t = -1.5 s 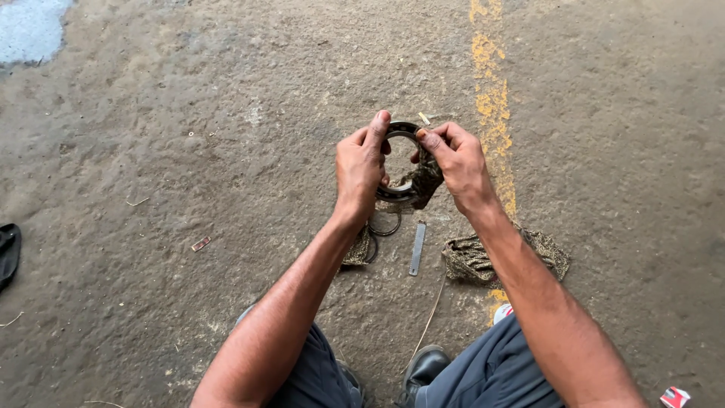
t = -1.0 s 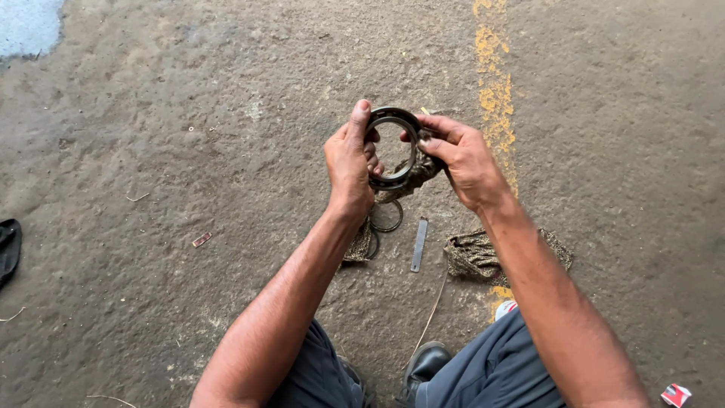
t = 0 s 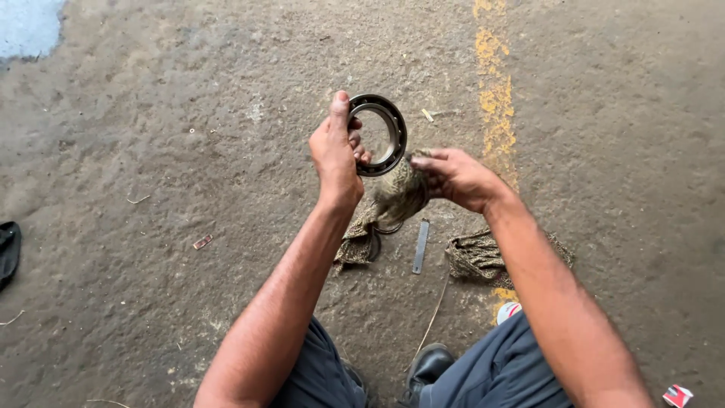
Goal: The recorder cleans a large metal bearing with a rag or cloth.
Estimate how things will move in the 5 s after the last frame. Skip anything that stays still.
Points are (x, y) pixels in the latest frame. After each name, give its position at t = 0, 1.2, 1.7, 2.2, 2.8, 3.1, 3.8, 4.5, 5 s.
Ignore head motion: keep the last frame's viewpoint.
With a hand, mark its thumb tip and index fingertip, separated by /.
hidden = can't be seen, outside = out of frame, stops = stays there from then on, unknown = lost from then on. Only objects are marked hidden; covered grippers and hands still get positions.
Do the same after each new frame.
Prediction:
large metal ball bearing: (373, 135) (369, 143) (383, 146) (389, 144) (419, 132) (428, 143) (401, 146) (384, 137) (395, 147)
greasy olive patterned rag: (401, 193) (443, 128) (436, 158) (404, 185) (438, 169) (452, 155) (415, 133) (413, 147) (398, 161)
left hand: (339, 96)/(355, 123) (341, 104)/(357, 131) (346, 107)/(367, 134) (352, 110)/(367, 119) (436, 166)/(418, 102) (413, 166)/(429, 128) (411, 141)/(400, 152) (390, 117)/(396, 119) (386, 122)/(399, 121)
right hand: (426, 148)/(412, 154) (474, 107)/(448, 112) (454, 131)/(452, 134) (429, 132)/(423, 130) (452, 117)/(442, 115) (451, 115)/(437, 117) (428, 151)/(408, 138) (439, 126)/(428, 125) (416, 151)/(399, 131)

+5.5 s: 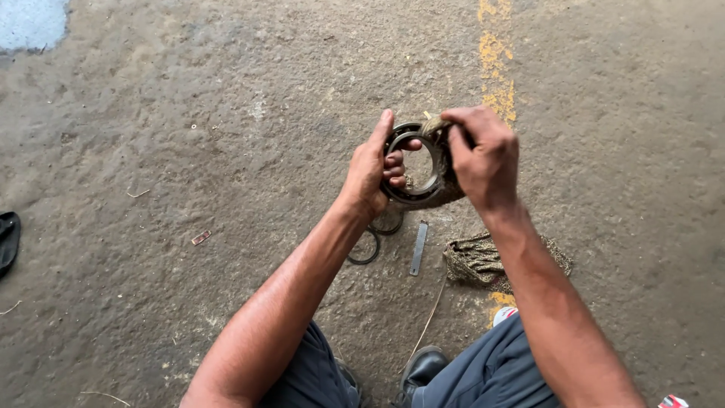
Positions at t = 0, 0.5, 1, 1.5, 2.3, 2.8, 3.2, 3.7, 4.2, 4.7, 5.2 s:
large metal ball bearing: (413, 164) (413, 170) (413, 181) (413, 176) (413, 180) (409, 173) (409, 173) (408, 174) (413, 167) (414, 173) (407, 176)
greasy olive patterned rag: (445, 164) (417, 204) (414, 206) (434, 193) (419, 191) (398, 208) (404, 202) (404, 207) (434, 175) (424, 186) (412, 188)
left hand: (384, 113)/(414, 147) (379, 122)/(410, 156) (387, 135)/(404, 164) (387, 132)/(412, 163) (392, 129)/(403, 159) (382, 125)/(403, 157) (384, 127)/(406, 161) (384, 128)/(409, 156) (380, 124)/(412, 141) (387, 128)/(401, 156) (380, 131)/(395, 158)
right hand: (453, 124)/(447, 117) (423, 141)/(421, 135) (412, 150)/(417, 150) (428, 138)/(431, 138) (409, 151)/(412, 148) (406, 150)/(406, 146) (407, 147)/(414, 148) (409, 145)/(411, 147) (432, 129)/(433, 122) (416, 138)/(418, 134) (410, 151)/(408, 143)

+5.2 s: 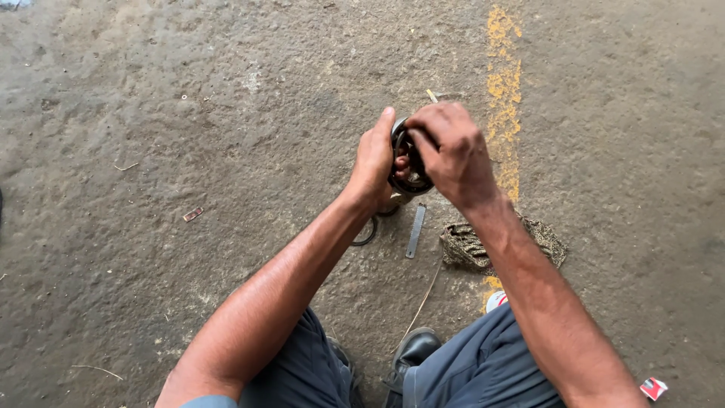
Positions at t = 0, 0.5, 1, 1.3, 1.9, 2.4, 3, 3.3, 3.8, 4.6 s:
large metal ball bearing: (411, 156) (412, 158) (414, 156) (418, 150) (421, 142) (418, 152) (386, 110) (388, 108) (376, 106) (376, 104)
greasy olive patterned rag: (417, 168) (418, 170) (413, 185) (439, 153) (448, 149) (429, 159) (405, 176) (403, 165) (401, 175) (398, 180)
left hand: (385, 110)/(400, 138) (388, 111)/(402, 145) (397, 111)/(408, 145) (383, 106)/(413, 126) (390, 92)/(409, 123) (397, 100)/(409, 131) (348, 76)/(361, 101) (356, 77)/(363, 101) (363, 80)/(366, 95) (371, 85)/(386, 99)
right hand: (416, 130)/(414, 121) (415, 127)/(419, 119) (424, 123)/(429, 124) (451, 109)/(449, 101) (453, 105)/(450, 100) (429, 118)/(425, 109) (414, 143)/(411, 137) (413, 135)/(414, 130) (408, 137)/(410, 135) (406, 135)/(406, 134)

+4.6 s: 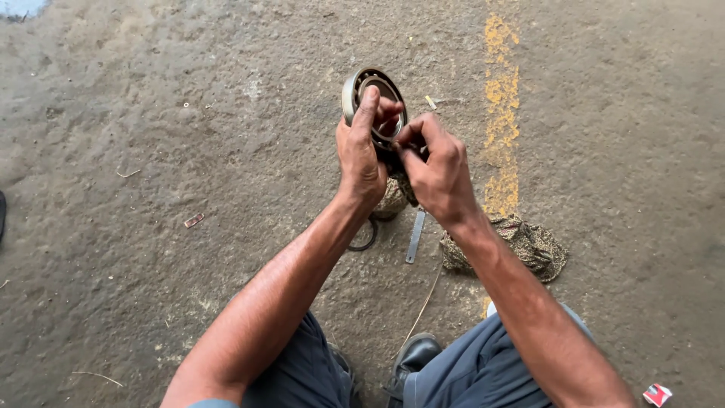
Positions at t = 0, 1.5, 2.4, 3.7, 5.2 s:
large metal ball bearing: (375, 112) (382, 97) (382, 110) (384, 125) (386, 121)
greasy olive patterned rag: (397, 187) (426, 154) (408, 181) (402, 193) (408, 185)
left hand: (370, 94)/(384, 107) (343, 82)/(364, 108) (369, 91)/(374, 118) (383, 104)/(380, 127) (382, 104)/(378, 129)
right hand: (404, 143)/(405, 142) (463, 105)/(465, 93) (419, 133)/(418, 129) (415, 136)/(415, 140) (423, 133)/(424, 132)

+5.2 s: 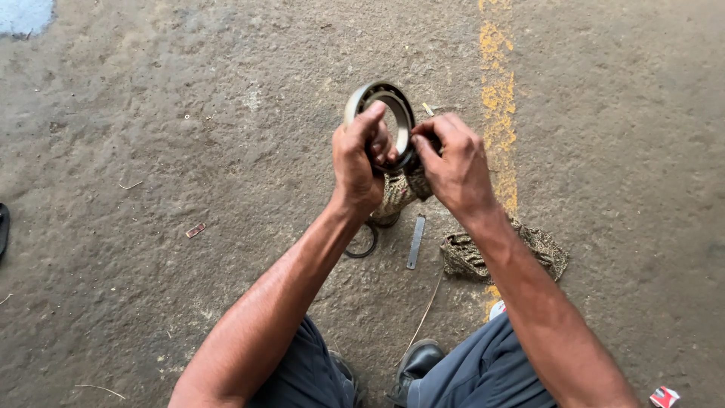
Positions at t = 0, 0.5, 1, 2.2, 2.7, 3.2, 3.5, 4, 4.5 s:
greasy olive patterned rag: (404, 189) (406, 193) (409, 189) (430, 141) (431, 157) (419, 180) (410, 188) (398, 185) (400, 191)
left hand: (376, 109)/(373, 134) (382, 114)/(376, 141) (384, 118)/(378, 139) (412, 127)/(408, 120) (391, 113)/(406, 122) (354, 99)/(365, 129) (370, 108)/(373, 139) (360, 105)/(363, 130) (379, 110)/(370, 141)
right hand: (418, 137)/(419, 135) (416, 140)/(419, 138) (415, 144)/(416, 144) (465, 109)/(461, 101) (440, 120)/(430, 113) (429, 131)/(429, 129) (425, 135)/(425, 128) (413, 137)/(412, 131) (419, 137)/(419, 135)

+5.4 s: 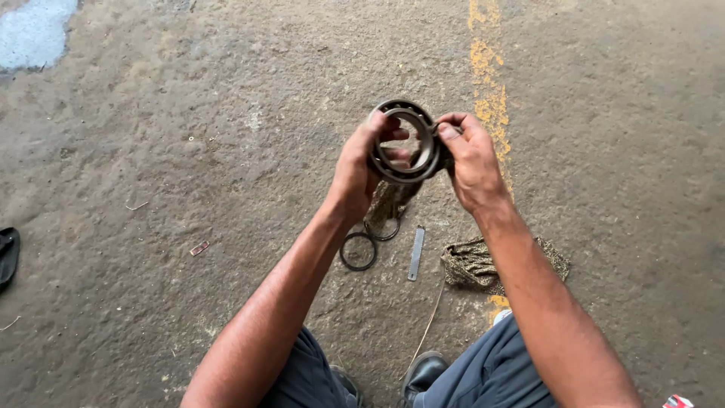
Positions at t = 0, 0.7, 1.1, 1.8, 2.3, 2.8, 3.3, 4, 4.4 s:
large metal ball bearing: (403, 141) (408, 160) (407, 150) (405, 148) (396, 146) (387, 143) (392, 151) (379, 133) (384, 138)
greasy olive patterned rag: (399, 193) (429, 161) (471, 142) (432, 189) (412, 201) (405, 198) (403, 206) (416, 177) (402, 195)
left hand: (373, 112)/(395, 120) (382, 130)/(393, 163) (358, 112)/(378, 163) (361, 113)/(379, 157) (368, 118)/(400, 146) (366, 119)/(387, 156) (376, 124)/(391, 164) (334, 107)/(359, 142) (351, 113)/(375, 154)
right hand: (443, 126)/(437, 123) (442, 136)/(435, 120) (480, 102)/(473, 99) (456, 118)/(451, 113) (433, 146)/(434, 142) (425, 149)/(423, 146) (426, 152)/(428, 149) (444, 130)/(441, 126) (418, 151)/(418, 148)

